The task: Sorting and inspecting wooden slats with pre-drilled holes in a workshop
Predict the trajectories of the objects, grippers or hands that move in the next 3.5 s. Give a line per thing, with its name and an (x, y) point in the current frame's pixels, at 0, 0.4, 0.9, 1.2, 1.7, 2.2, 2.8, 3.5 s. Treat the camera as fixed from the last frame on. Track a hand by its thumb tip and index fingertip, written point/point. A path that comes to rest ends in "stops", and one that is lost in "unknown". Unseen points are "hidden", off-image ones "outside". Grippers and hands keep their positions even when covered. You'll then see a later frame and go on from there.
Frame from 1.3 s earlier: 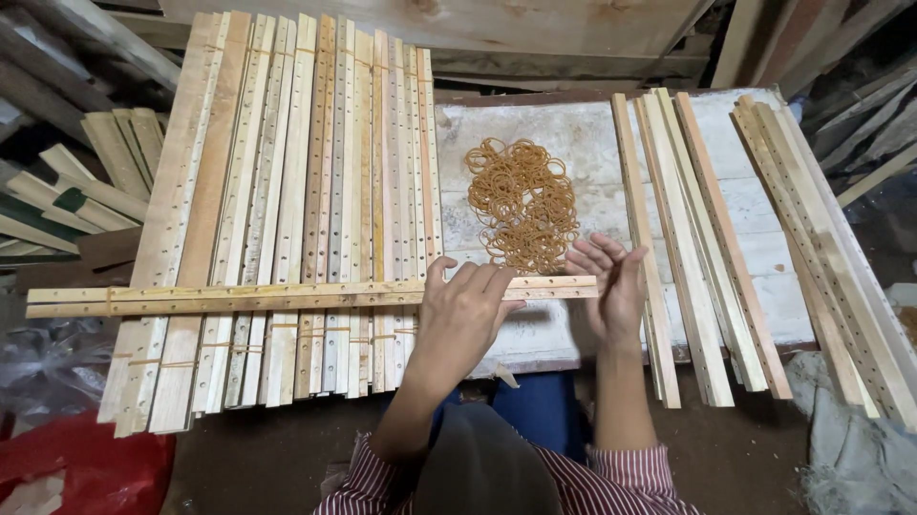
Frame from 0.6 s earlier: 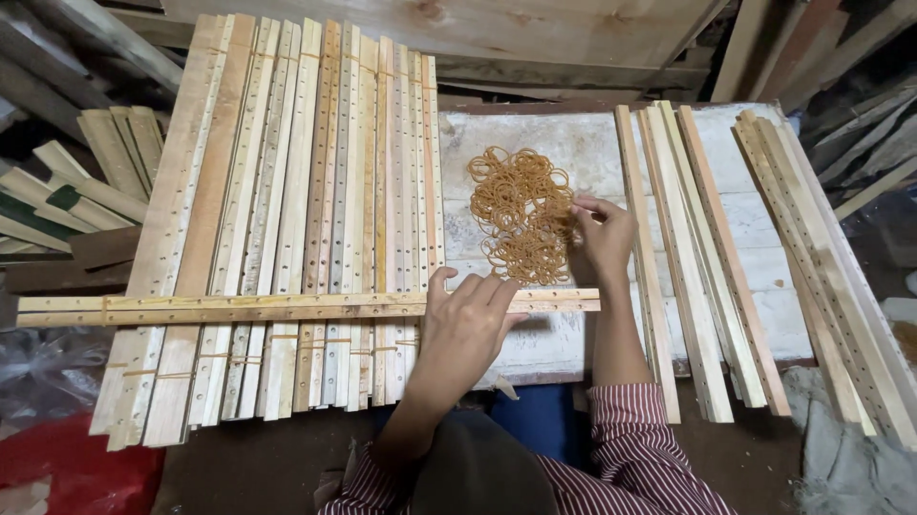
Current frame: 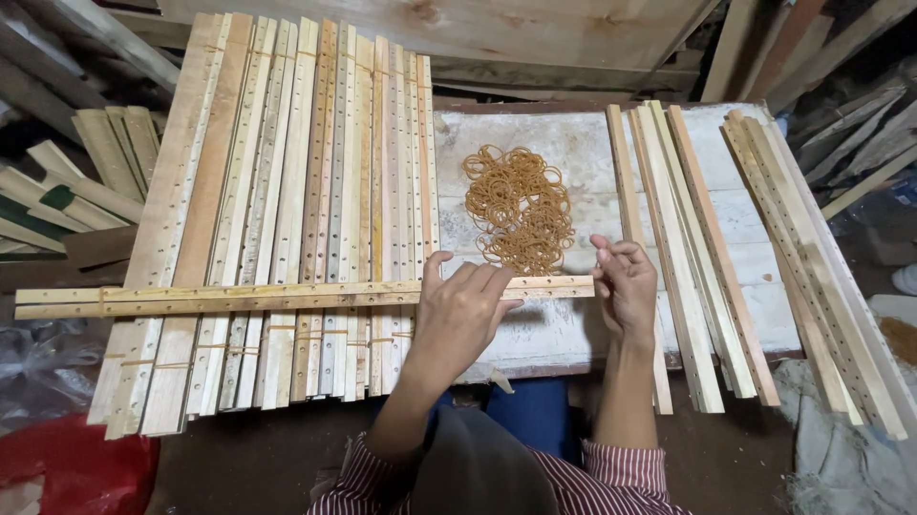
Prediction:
bundle of drilled wooden slats: (307, 296) (309, 296) (317, 295) (318, 285) (450, 150) (552, 167) (522, 157) (274, 242)
tan rubber band: (599, 262) (560, 287) (554, 302) (553, 316) (574, 316) (540, 347) (528, 364) hidden
left hand: (518, 304)/(511, 279) (517, 303)/(516, 275) (525, 313)/(536, 288) (518, 316)/(537, 303) (535, 301)/(483, 241) (556, 308)/(549, 273) (541, 311)/(525, 270) (320, 327)/(281, 355)
right hand: (603, 252)/(611, 249) (551, 316)/(540, 274) (601, 314)/(585, 309) (579, 319)/(574, 299) (584, 328)/(586, 309) (549, 318)/(543, 299) (527, 366)/(544, 318) (311, 475)/(275, 458)

